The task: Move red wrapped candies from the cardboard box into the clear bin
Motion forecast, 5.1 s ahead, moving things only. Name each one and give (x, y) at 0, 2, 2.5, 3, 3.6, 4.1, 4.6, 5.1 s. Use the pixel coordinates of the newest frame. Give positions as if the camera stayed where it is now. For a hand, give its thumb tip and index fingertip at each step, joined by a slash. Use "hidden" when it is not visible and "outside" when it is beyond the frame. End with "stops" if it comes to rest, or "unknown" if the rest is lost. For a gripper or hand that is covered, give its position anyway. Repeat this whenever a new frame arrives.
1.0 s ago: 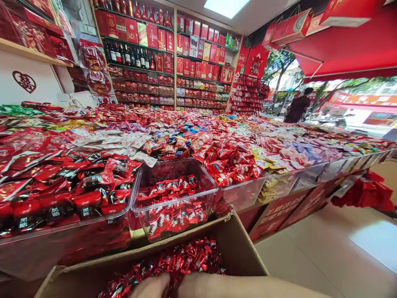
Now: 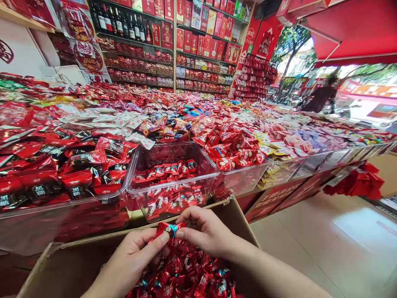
red candy with blue and white print: (170, 230) (170, 216) hidden hidden hidden hidden hidden hidden
red wrapped candy: hidden hidden hidden (148, 250) (150, 246) (148, 247) (168, 247) (179, 238)
right hand: (177, 238)/(180, 228) (176, 229)/(179, 231) (162, 169)/(174, 173) (214, 210)/(222, 218) (248, 232)/(245, 228) (250, 230)/(247, 222) (170, 267)/(170, 242) (177, 252)/(182, 238)

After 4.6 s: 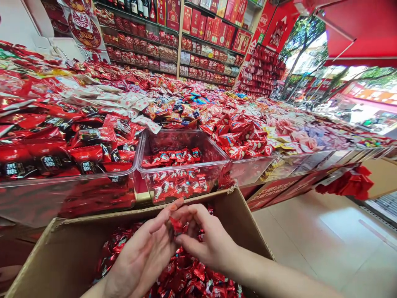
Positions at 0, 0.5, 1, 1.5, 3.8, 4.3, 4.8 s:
red wrapped candy: (176, 224) (185, 218) (185, 225) (184, 217) hidden hidden hidden
left hand: (165, 223)/(172, 203) (186, 225)/(182, 209) (189, 228)/(182, 212) (186, 217)/(185, 214) unknown
right hand: (177, 243)/(177, 221) (185, 229)/(188, 218) (187, 226)/(191, 217) (195, 215)/(195, 217) (133, 139)/(147, 148) (177, 244)/(176, 241) (190, 203)/(186, 212)

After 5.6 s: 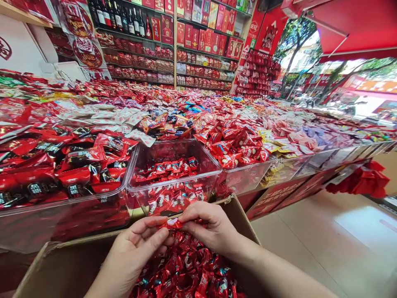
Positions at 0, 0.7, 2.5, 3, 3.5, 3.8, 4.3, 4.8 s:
left hand: (166, 226)/(165, 220) (171, 234)/(166, 228) unknown

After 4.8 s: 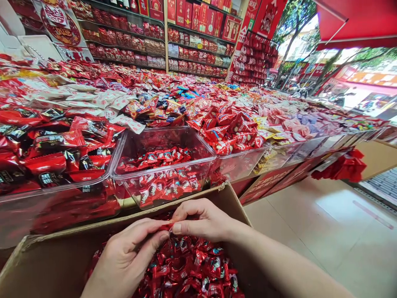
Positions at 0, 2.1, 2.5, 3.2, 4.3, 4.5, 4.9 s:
red candy with blue and white print: hidden hidden hidden (166, 225) (176, 220) (162, 139) hidden
right hand: (174, 233)/(174, 233) (147, 294)/(153, 278) (184, 290)/(183, 278) (173, 245)/(160, 219) (189, 225)/(192, 222) (170, 143)/(150, 133) (169, 178)/(173, 173)

